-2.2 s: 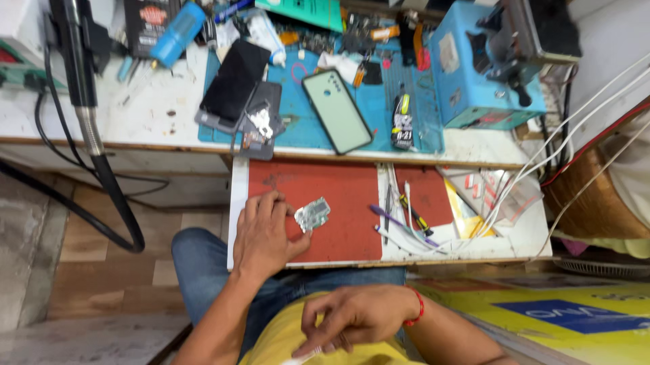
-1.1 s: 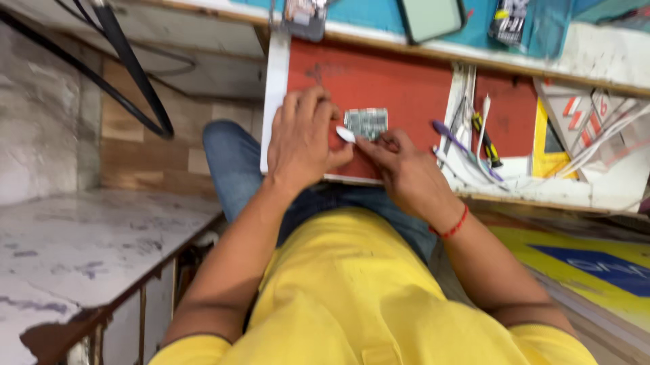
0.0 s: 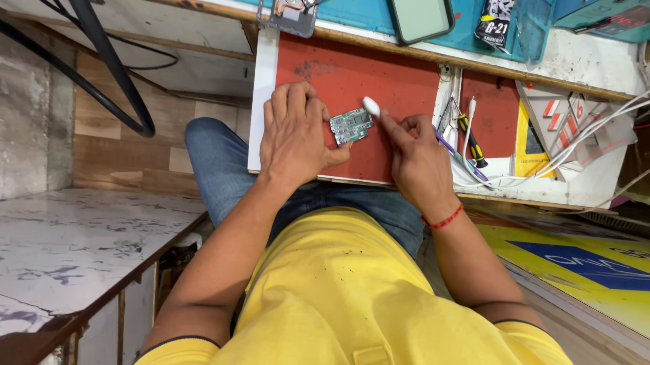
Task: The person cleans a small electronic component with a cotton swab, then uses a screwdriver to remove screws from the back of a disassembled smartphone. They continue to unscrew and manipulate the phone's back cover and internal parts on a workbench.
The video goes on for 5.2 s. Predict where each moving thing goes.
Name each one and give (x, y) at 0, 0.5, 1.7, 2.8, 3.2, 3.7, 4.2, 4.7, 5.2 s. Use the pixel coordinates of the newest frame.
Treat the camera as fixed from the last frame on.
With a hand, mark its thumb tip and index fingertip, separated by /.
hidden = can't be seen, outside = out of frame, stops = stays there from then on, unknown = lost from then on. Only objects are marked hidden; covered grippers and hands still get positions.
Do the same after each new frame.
small green circuit board: (350, 126) (348, 127) (350, 131) (346, 141) (349, 134) (348, 133) (347, 122) (341, 126) (345, 117)
white toothbrush: (382, 118) (380, 117) (368, 134) (355, 151) (339, 167) (330, 168) (333, 297) (364, 155) (343, 137)
right hand: (399, 147)/(384, 121) (398, 149)/(382, 119) (388, 161)/(367, 129) (372, 165)/(350, 134) (368, 189)/(340, 154) (359, 195)/(331, 161) (352, 275)/(324, 273) (367, 170)/(364, 138) (367, 169)/(342, 137)

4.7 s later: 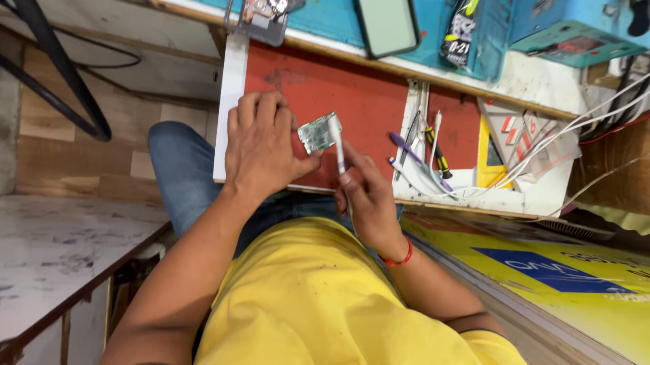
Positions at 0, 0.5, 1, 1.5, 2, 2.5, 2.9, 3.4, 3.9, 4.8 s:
small green circuit board: (319, 133) (322, 124) (321, 128) (322, 131) (319, 132) (317, 133) (317, 156) (313, 151) (327, 144) (328, 141)
white toothbrush: (341, 162) (320, 144) (320, 144) (327, 149) (335, 135) (345, 125) (337, 164) (348, 151) (338, 151) (349, 140)
left hand: (314, 153)/(289, 127) (312, 153)/(288, 125) (313, 154)/(290, 127) (312, 152)/(291, 126) (311, 155)/(294, 125) (310, 154)/(292, 128) (316, 172)/(298, 138) (307, 172)/(290, 141) (324, 166)/(304, 137) (321, 160)/(301, 124)
right hand: (345, 178)/(342, 145) (344, 176)/(319, 144) (355, 163)/(332, 132) (349, 163)/(326, 137) (355, 163)/(333, 135) (361, 155)/(349, 127) (342, 168)/(334, 143) (370, 176)/(347, 138) (357, 177)/(339, 149) (365, 170)/(347, 140)

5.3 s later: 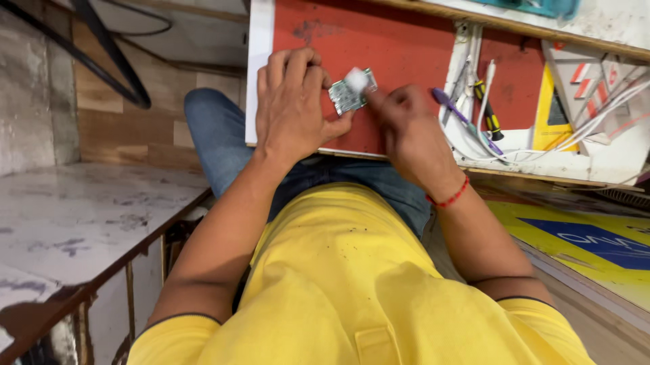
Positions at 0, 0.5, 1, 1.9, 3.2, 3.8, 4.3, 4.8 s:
small green circuit board: (351, 91) (356, 87) (344, 98) (349, 113) (345, 106) (343, 106) (347, 101) (354, 100)
white toothbrush: (370, 92) (361, 108) (355, 114) (360, 113) (361, 103) (369, 112) (297, 235) (327, 176)
left hand: (347, 112)/(326, 85) (349, 115)/(334, 77) (344, 128)/(324, 86) (339, 133)/(322, 107) (337, 129)/(319, 101) (338, 128)/(317, 101) (336, 128)/(319, 100) (346, 130)/(326, 102)
right hand: (389, 120)/(372, 88) (391, 130)/(366, 101) (384, 137)/(357, 108) (376, 132)/(359, 108) (383, 130)/(361, 101) (383, 130)/(368, 104) (341, 238)/(304, 238) (356, 198)/(320, 178)

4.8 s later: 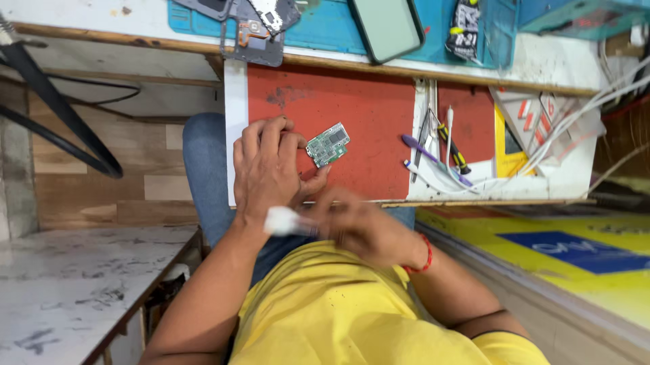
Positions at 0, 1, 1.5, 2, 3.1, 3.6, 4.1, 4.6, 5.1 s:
white toothbrush: (307, 226) (266, 266) (329, 160) (335, 141) (316, 172) (321, 170) (329, 157) (333, 157) (319, 161)
left hand: (322, 174)/(299, 149) (315, 168)/(291, 147) (313, 173)/(290, 151) stops
right hand: (338, 244)/(300, 230) (311, 281)/(294, 276) (359, 178)/(334, 153) (362, 165)/(335, 138) (353, 175)/(324, 154) (357, 182)/(330, 160) (356, 171)/(332, 148) (358, 176)/(334, 152) (351, 184)/(327, 159)

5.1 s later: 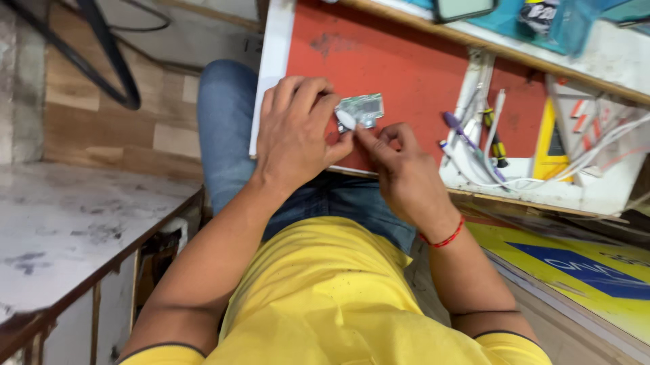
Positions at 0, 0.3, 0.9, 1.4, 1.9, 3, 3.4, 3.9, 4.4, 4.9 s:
small green circuit board: (360, 111) (362, 108) (359, 111) (356, 114) (360, 116) (461, 147) (465, 136) (495, 129) stops
white toothbrush: (356, 128) (355, 129) (391, 99) (383, 101) (384, 112) (508, 125) stops
left hand: (345, 137)/(336, 103) (346, 132)/(335, 99) (346, 136)/(336, 101) (345, 135)/(335, 102) (350, 135)/(339, 101) (444, 142)/(449, 131) (445, 144)/(449, 127) (350, 113)/(343, 95) (349, 118)/(339, 103) (353, 104)/(364, 57)
right hand: (385, 158)/(366, 126) (391, 156)/(366, 120) (405, 148)/(381, 109) (394, 142)/(379, 107) (406, 144)/(389, 112) (471, 141)/(476, 126) (467, 148)/(475, 135) (626, 85)/outside (645, 75)/outside (458, 119)/(447, 97)

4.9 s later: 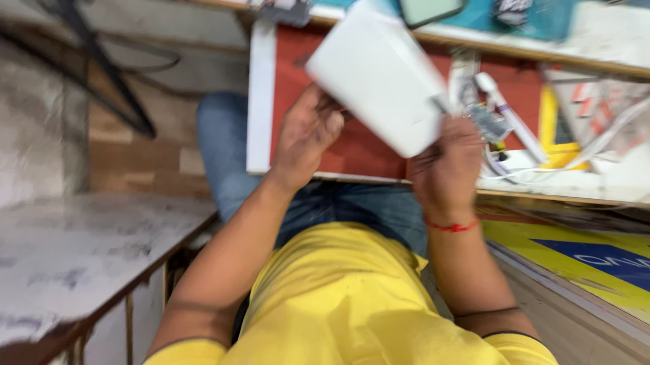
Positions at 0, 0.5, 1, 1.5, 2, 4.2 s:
smartphone body: (378, 77) (336, 119) (363, 133) (371, 135) (373, 133) (349, 132)
white phone back cover: (380, 81) (345, 133) (363, 145) (369, 146) (380, 156) hidden
left hand: (343, 116)/(352, 71) (323, 133)/(346, 84) (315, 163)/(385, 101) (325, 161)/(391, 112) (329, 152)/(395, 102) (394, 160)/(398, 123)
right hand: (457, 120)/(444, 99) (357, 148)/(392, 116) (367, 150)/(407, 118) (368, 148)/(412, 124) (383, 162)/(431, 144) unknown

